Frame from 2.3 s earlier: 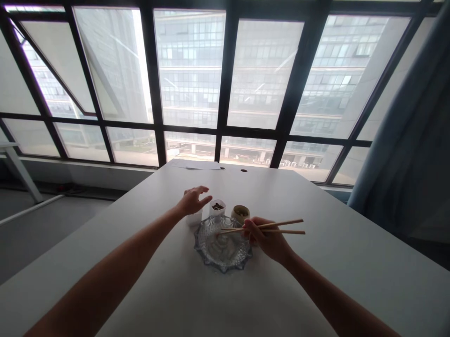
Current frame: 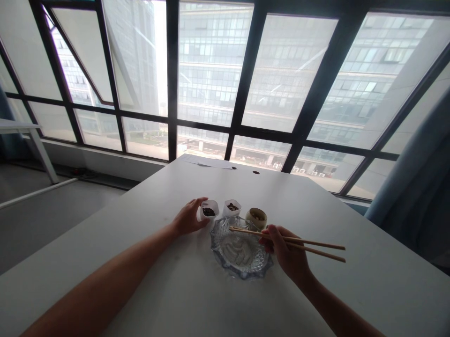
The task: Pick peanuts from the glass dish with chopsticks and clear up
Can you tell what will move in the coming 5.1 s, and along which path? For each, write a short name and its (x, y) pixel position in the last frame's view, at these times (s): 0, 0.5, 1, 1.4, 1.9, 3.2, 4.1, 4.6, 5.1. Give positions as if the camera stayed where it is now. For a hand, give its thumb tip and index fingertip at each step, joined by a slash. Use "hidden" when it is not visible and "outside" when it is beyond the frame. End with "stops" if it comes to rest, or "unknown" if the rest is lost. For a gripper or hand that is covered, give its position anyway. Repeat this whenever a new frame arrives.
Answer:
wooden chopsticks: (288, 242) (325, 225) (323, 224) (303, 235) (240, 254) (388, 285) (372, 268) (365, 259) (365, 259)
glass dish: (241, 248) (241, 248) (241, 248) (241, 248) (238, 251) outside hidden hidden hidden
round beige pot of nuts: (277, 237) (277, 237) (277, 237) (277, 237) (277, 237) (277, 237) (296, 224) (350, 229) (358, 236)
small translucent white cup: (208, 212) (205, 209) (205, 209) (205, 209) (205, 209) (205, 209) (206, 210) (210, 210) (221, 213)
peanut: (231, 228) (267, 204) (271, 207) hidden hidden hidden hidden hidden hidden
left hand: (208, 220)/(208, 199) (248, 216)/(244, 196) (264, 227)/(261, 199) (235, 218)/(234, 206) (218, 241)/(216, 225) outside/(374, 275) (214, 216)/(210, 200) (224, 218)/(222, 199) (232, 217)/(231, 208)
right hand: (271, 225)/(264, 235) (308, 207)/(296, 214) (312, 208)/(298, 216) (286, 220)/(277, 225) (247, 241)/(239, 238) (381, 274)/(362, 261) (294, 230)/(291, 218) (316, 209)/(315, 206) (260, 214)/(260, 208)

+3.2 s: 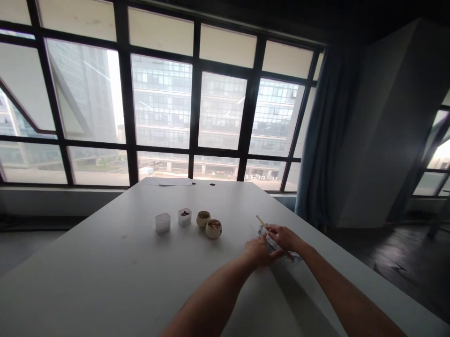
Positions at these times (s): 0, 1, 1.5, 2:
wooden chopsticks: (275, 238) (268, 230) (265, 226) (265, 226)
glass dish: (280, 246) (231, 210) stops
round beige pot of nuts: (213, 229) (230, 216) (257, 210) (260, 213)
small translucent white cup: (162, 223) (164, 222) (168, 222) (178, 222)
left hand: (286, 252)/(266, 233) (167, 223)/(165, 212) (176, 223)/(176, 209) (183, 221)/(184, 215)
right hand: (269, 232)/(263, 228) (230, 220)/(228, 212) (240, 203)/(241, 201) (207, 215)/(208, 211)

